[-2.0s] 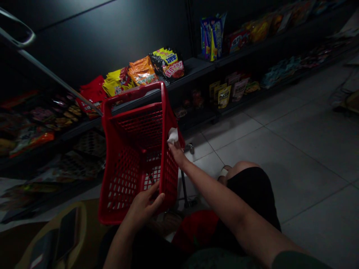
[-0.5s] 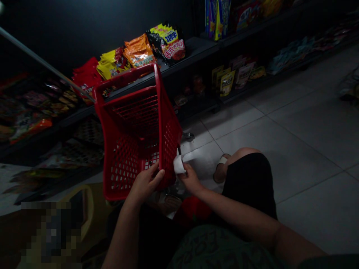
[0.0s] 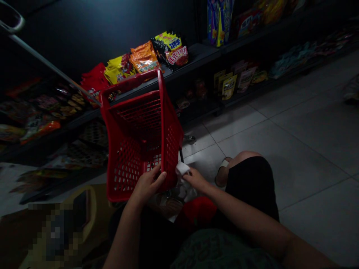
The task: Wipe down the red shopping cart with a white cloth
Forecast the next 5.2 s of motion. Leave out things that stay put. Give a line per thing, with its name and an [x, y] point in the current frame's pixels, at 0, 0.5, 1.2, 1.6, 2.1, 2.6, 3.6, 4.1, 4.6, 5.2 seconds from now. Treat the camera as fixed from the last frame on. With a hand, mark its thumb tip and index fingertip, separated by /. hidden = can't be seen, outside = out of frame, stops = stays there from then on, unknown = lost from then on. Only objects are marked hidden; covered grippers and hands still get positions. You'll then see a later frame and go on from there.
white cloth: [182, 170] [184, 171] [182, 175] [180, 176] [179, 166] [179, 168] [179, 158] [176, 158] [179, 163] [177, 155]
right hand: [181, 177]/[178, 175] [182, 175]/[179, 174] [183, 182]/[181, 181] [181, 184]/[178, 182] [180, 174]/[177, 172] [181, 175]/[179, 173] [179, 167]/[177, 165] [177, 166]/[174, 161] [178, 164]/[174, 164] [175, 159]/[174, 158]

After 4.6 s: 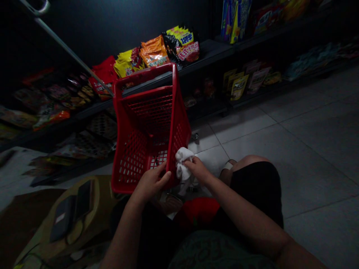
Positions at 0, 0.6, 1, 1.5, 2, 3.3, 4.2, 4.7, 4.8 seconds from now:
white cloth: [183, 161] [182, 154] [180, 152] [183, 155] [189, 144] [186, 141] [187, 135] [184, 135] [184, 137]
right hand: [182, 163]/[178, 162] [180, 158]/[179, 156] [179, 157]/[177, 154] [182, 157]/[181, 157] [188, 143]/[186, 143] [184, 140]/[182, 140] [185, 132]/[183, 131] [183, 136]/[180, 134] [183, 136]/[180, 133]

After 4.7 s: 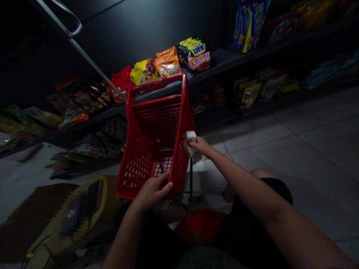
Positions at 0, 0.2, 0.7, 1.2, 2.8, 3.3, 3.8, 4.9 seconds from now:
white cloth: [191, 143] [191, 145] [195, 139] [199, 133] [198, 145] [188, 148] [188, 148] [187, 152]
left hand: [172, 183]/[175, 172] [171, 183]/[174, 172] [171, 184]/[174, 171] [178, 171]/[170, 153] [166, 172]/[164, 154] [166, 152]/[168, 142] [164, 156]/[165, 144] [161, 156]/[163, 145]
right hand: [190, 144]/[187, 142] [190, 145]/[187, 141] [195, 137]/[192, 135] [198, 133]/[195, 129] [199, 144]/[196, 140] [186, 156]/[186, 146] [189, 156]/[188, 147] [187, 159]/[187, 151]

